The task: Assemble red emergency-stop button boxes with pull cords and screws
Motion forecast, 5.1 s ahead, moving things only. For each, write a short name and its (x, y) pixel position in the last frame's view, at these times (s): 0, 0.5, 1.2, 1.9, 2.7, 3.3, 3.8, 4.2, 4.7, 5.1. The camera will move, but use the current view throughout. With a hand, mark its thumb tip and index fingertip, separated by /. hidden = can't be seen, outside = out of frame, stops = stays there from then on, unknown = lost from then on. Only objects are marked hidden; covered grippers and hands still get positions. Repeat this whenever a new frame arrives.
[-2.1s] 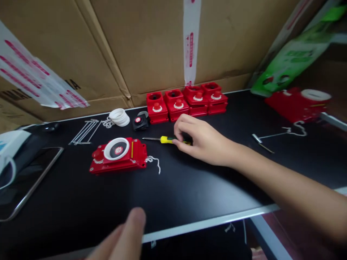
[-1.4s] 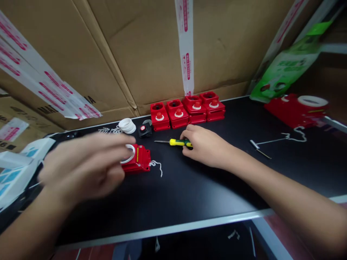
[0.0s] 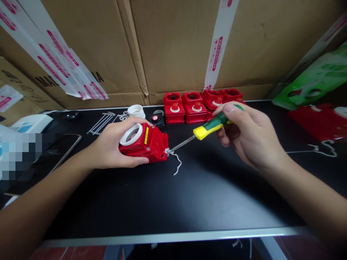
red button box with white ring: (144, 142) (142, 141) (142, 141) (140, 139) (141, 138) (140, 138) (141, 135) stops
left hand: (146, 158)/(149, 127) (145, 156)/(147, 126) (145, 156)/(148, 126) (146, 152)/(146, 124) stops
right hand: (221, 105)/(217, 116) (226, 106)/(220, 114) (224, 108)/(218, 114) (223, 108)/(220, 112) (220, 109)/(220, 125) (216, 113)/(215, 121) (210, 113)/(210, 121) (220, 105)/(215, 119) (220, 112)/(214, 112) (222, 117)/(214, 112)

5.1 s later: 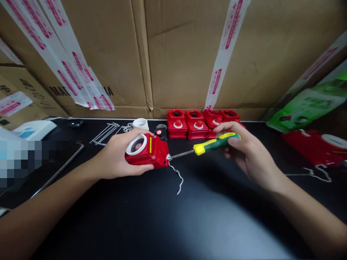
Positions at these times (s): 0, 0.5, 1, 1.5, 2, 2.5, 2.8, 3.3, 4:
right hand: (223, 139)/(216, 134) (219, 131)/(218, 148) (224, 142)/(216, 131) (220, 130)/(211, 140) (225, 141)/(214, 127) (222, 132)/(211, 141) (224, 149)/(214, 131) (212, 133)/(208, 138) (228, 131)/(209, 123)

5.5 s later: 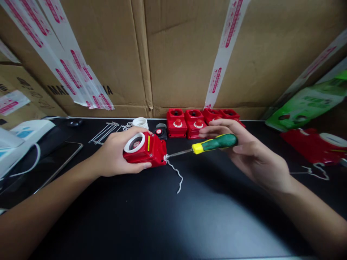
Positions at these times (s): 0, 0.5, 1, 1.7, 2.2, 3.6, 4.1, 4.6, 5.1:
green and yellow screwdriver: (203, 147) (201, 151) (202, 148) (202, 149) (201, 148) (204, 147) (202, 148) (195, 153) (197, 151)
small metal screw: hidden hidden hidden hidden hidden (168, 156) (166, 155) (159, 161) (161, 159)
left hand: (149, 164)/(149, 135) (148, 163)/(148, 135) (147, 163)/(148, 135) (148, 163)/(149, 135) (148, 164)/(149, 135) (148, 162)/(148, 136) (153, 166)/(158, 139) (158, 160)/(160, 160) (155, 156)/(158, 161)
right hand: (229, 148)/(214, 125) (212, 135)/(205, 141) (228, 129)/(213, 123) (227, 128)/(211, 130) (211, 137)/(207, 130) (213, 134)/(215, 134) (211, 135)/(212, 138) (206, 139)/(208, 144) (208, 137)/(209, 143)

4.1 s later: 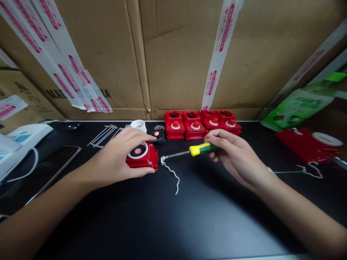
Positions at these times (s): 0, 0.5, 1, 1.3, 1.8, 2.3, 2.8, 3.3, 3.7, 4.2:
green and yellow screwdriver: (198, 149) (192, 155) (194, 153) (198, 151) (203, 150) (196, 155) (198, 155) (202, 147) (211, 140) (212, 143)
white pull cord: (173, 174) (172, 176) (172, 176) (171, 175) (163, 179) stops
small metal screw: (164, 157) (156, 164) (158, 161) (162, 160) (167, 158) (160, 165) (158, 164) hidden hidden hidden
left hand: (151, 168)/(156, 141) (156, 162)/(158, 162) (152, 158)/(155, 163) (151, 158)/(151, 165) (149, 171)/(152, 173) (157, 166)/(158, 167) (152, 160)/(152, 167) (141, 149)/(137, 156) (123, 124)/(122, 126) (132, 118)/(131, 120)
right hand: (207, 137)/(209, 140) (202, 141)/(204, 146) (204, 139)/(205, 145) (206, 138)/(207, 141) (211, 134)/(212, 138) (207, 142)/(207, 145) (211, 141)/(209, 144) (217, 135)/(217, 141) (230, 128)/(228, 135) (228, 130)/(226, 136)

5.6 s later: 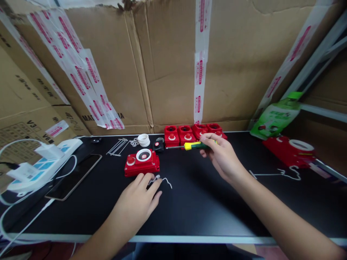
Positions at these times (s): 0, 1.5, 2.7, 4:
green and yellow screwdriver: (191, 146) (188, 147) (186, 139) (174, 141)
red button box with white ring: (142, 163) (142, 163) (163, 171) (160, 176)
left hand: (158, 189)/(162, 180) (139, 154)/(140, 149) (167, 184)/(172, 164) (162, 190)/(172, 168)
right hand: (200, 137)/(203, 140) (196, 138)/(198, 142) (183, 108)/(191, 125) (165, 128)/(176, 144)

